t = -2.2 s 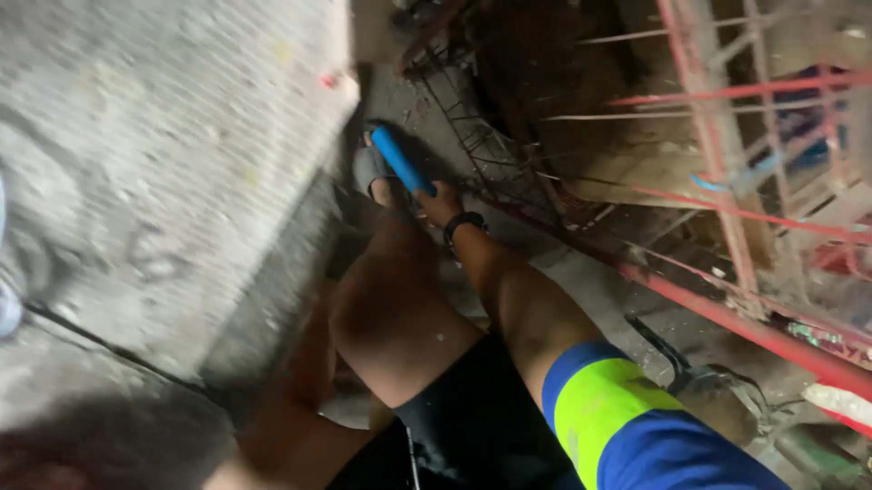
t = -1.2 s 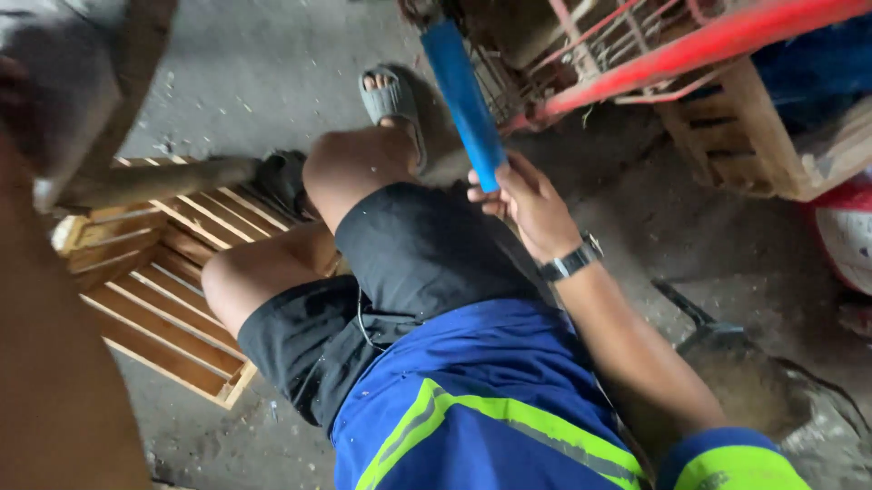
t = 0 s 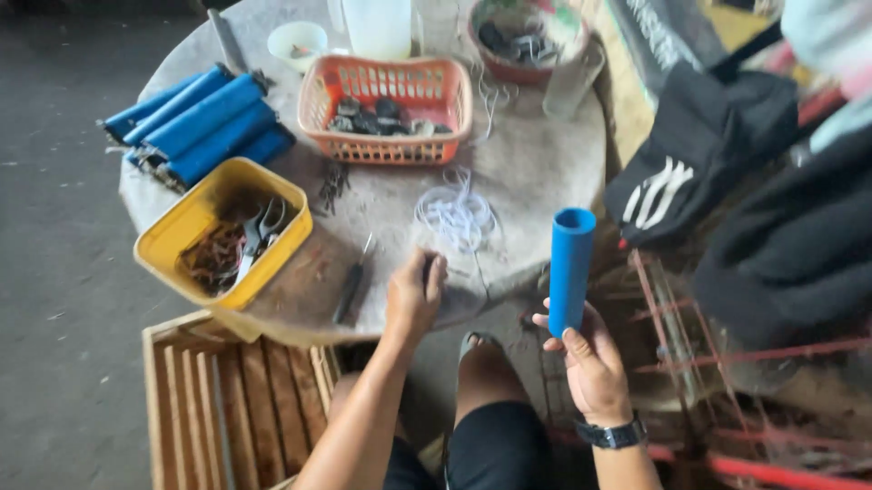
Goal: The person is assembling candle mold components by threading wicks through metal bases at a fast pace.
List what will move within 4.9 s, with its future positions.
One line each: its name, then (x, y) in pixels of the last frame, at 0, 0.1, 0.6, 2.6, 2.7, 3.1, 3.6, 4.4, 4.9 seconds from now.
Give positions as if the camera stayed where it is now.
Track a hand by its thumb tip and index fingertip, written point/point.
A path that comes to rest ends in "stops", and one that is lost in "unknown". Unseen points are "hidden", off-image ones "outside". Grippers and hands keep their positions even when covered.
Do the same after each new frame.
blue plastic tube: (570, 269) (569, 251) (560, 145) (566, 139) stops
thin dark stick: (454, 271) (455, 269) hidden hidden hidden (448, 254) (435, 259) (401, 253) (401, 253)
left hand: (440, 262)/(443, 265) (438, 261)/(442, 264) (434, 259)/(435, 263) (423, 217)/(429, 233) (427, 220)/(433, 239) (427, 214)/(435, 226) (420, 249)/(424, 247) (360, 269)/(352, 263) (366, 273)/(355, 266)
right hand: (568, 331)/(565, 299) (558, 308)/(556, 278) (541, 178)/(554, 162) (516, 433)/(512, 439) (515, 409)/(509, 413) (555, 354)/(538, 351) (535, 342)/(535, 321) (491, 176)/(487, 172) (480, 159)/(483, 155)

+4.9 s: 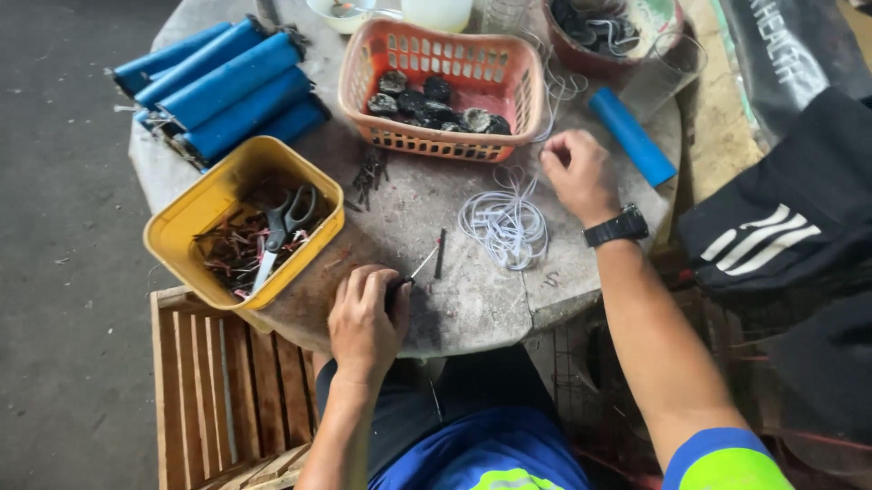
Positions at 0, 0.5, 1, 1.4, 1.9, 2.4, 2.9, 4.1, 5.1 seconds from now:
round black mold base: hidden hidden hidden hidden hidden hidden (438, 37) (450, 263) (497, 339)
white wick loop: hidden (543, 127) (558, 142) (562, 125) (524, 122) hidden hidden (491, 273) (589, 373)
black-handled needle tool: (399, 287) (397, 286) (403, 288) (406, 289) (407, 287) (410, 288) (407, 285) (441, 296) hidden
left hand: (406, 283)/(394, 275) (401, 284)/(393, 279) (407, 290)/(396, 284) (418, 293)/(406, 284) (408, 288)/(396, 281) (403, 290)/(392, 284) (404, 295)/(392, 288) (439, 315)/(444, 270) (483, 358)/(486, 360)
right hand: (543, 157)/(546, 153) (585, 69)/(581, 75) (602, 77)/(599, 82) (585, 51)/(584, 54) (470, 35)/(475, 26) (444, 95)/(449, 104) (456, 41)/(460, 52) (471, 269)/(466, 256) (724, 215)/(705, 240)

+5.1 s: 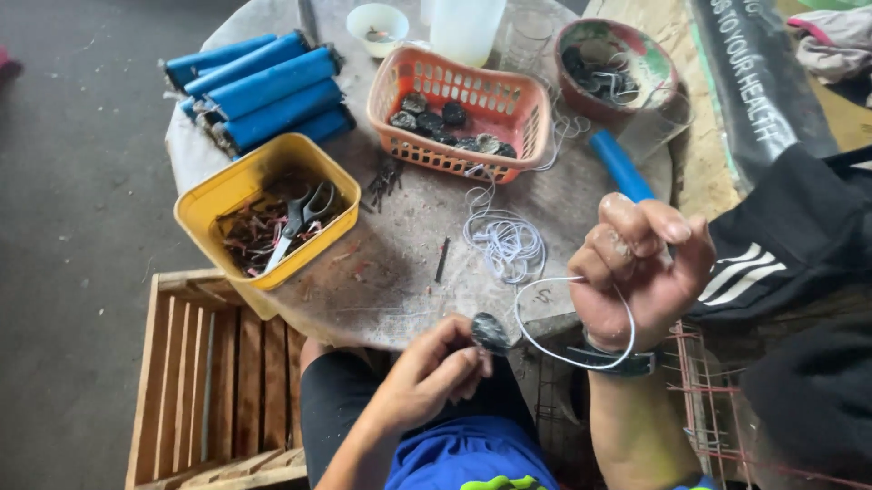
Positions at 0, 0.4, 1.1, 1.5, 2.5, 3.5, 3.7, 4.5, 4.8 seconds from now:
round black mold base: (490, 332) (501, 352) (498, 357) (478, 375) (461, 332) (478, 268) (481, 266) (475, 265) (467, 266)
white wick loop: (572, 359) (576, 305) (534, 318) (518, 320) (494, 328) (455, 262) (462, 267) (483, 279) (480, 275)
left hand: (476, 348)/(478, 351) (484, 370)/(486, 371) (484, 375)/(480, 376) (470, 393)/(464, 390) (457, 338)/(455, 353) (444, 275)/(445, 274) (452, 298)/(452, 298) (369, 209)/(366, 214) (367, 208)/(364, 206)
right hand: (692, 222)/(676, 242) (637, 236)/(605, 248) (625, 247)/(605, 273) (600, 241)/(600, 268) (487, 350)/(493, 311) (485, 278)/(482, 263) (485, 273)/(481, 267) (483, 273)/(480, 257) (481, 271)/(480, 252)

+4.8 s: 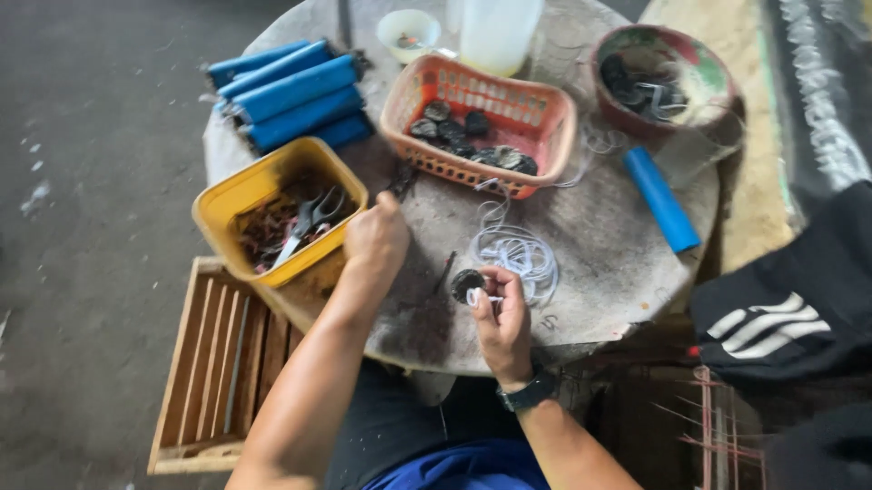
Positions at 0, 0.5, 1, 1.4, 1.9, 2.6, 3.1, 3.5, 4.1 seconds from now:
round black mold base: (469, 286) (474, 289) (470, 288) (463, 293) (464, 298) (418, 313) (325, 310) (338, 315) (354, 315)
white wick loop: (481, 297) (488, 300) (485, 298) (479, 304) (481, 305) (445, 327) (393, 311) (413, 307) (428, 304)
small dark nail: hidden (379, 219) (457, 308) hidden hidden (421, 308) (327, 310) (338, 315) hidden
left hand: (386, 215)/(384, 213) (406, 264)/(404, 263) (452, 320)/(450, 314) (452, 310)/(444, 291) (452, 302)/(453, 303) (402, 312)/(412, 317) (310, 317)/(324, 317) (321, 324)/(329, 318) (339, 320)/(341, 306)
right hand: (481, 293)/(485, 273) (488, 293)/(490, 272) (484, 293)/(482, 269) (475, 297)/(474, 276) (479, 295)/(476, 282) (429, 330)/(433, 325) (444, 316)/(439, 312) (472, 299)/(463, 292) (485, 296)/(487, 283)

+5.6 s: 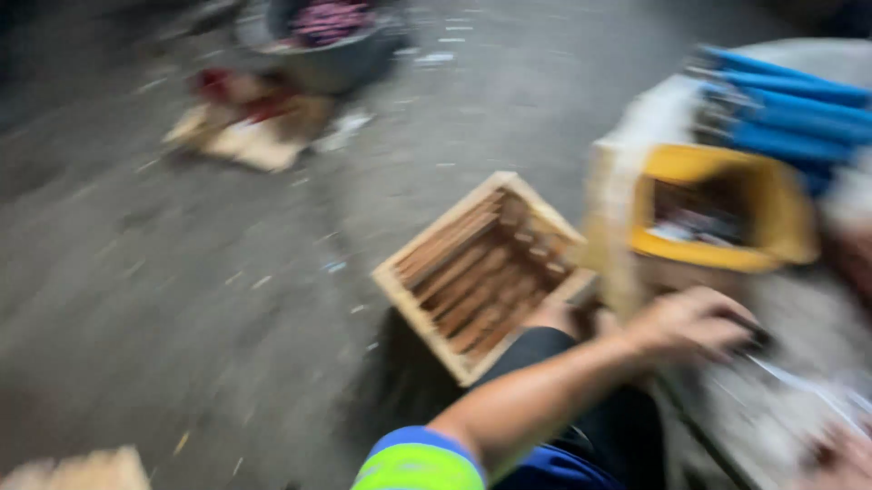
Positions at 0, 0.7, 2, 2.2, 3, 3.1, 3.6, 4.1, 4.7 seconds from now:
blue plastic tube: outside outside outside outside (822, 389) (821, 392) (827, 407) (821, 406) (799, 408)
round black mold base: (749, 336) (745, 346) (824, 355) (822, 289) outside outside outside outside outside
white wick loop: (807, 388) (816, 398) outside (835, 317) outside outside outside outside hidden
small dark nail: hidden (747, 347) hidden hidden outside outside outside hidden hidden
left hand: (745, 334)/(755, 333) (731, 333)/(742, 325) (808, 399)/outside (810, 331)/outside unknown
right hand: (838, 448)/(868, 430) outside outside outside (768, 414)/(827, 398) (764, 414)/(823, 399) (773, 420)/(838, 409) (770, 412)/(816, 407) (751, 410)/(807, 404)

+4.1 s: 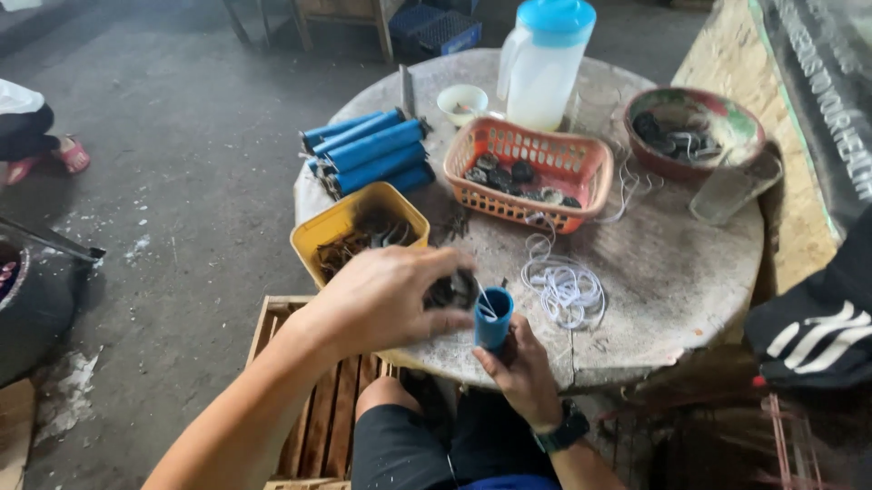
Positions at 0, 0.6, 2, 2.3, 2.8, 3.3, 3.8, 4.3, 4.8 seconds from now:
blue plastic tube: (492, 321) (490, 330) (517, 306) (589, 298) (584, 310) (535, 311) (486, 347) (519, 327) (524, 323)
round black mold base: (451, 290) (473, 298) (549, 278) (620, 258) (605, 262) (574, 290) (540, 321) (502, 356) (503, 351)
white wick loop: (485, 302) hidden hidden (564, 330) hidden hidden hidden (571, 306) (555, 301)
left hand: (476, 321)/(477, 261) (479, 332)/(476, 268) (500, 337)/(492, 266) (477, 340)/(470, 312) (520, 361)/(544, 352) (541, 285)/(534, 282) (517, 311)/(512, 309) (503, 259)/(497, 262) (475, 289)/(476, 291)
right hand: (473, 352)/(490, 325) (471, 357)/(490, 324) (544, 310)/(556, 276) (627, 278)/(610, 266) (613, 294)/(588, 276) (518, 337)/(513, 319) (555, 313)/(532, 303) (546, 315)/(552, 319) (553, 297)/(557, 302)

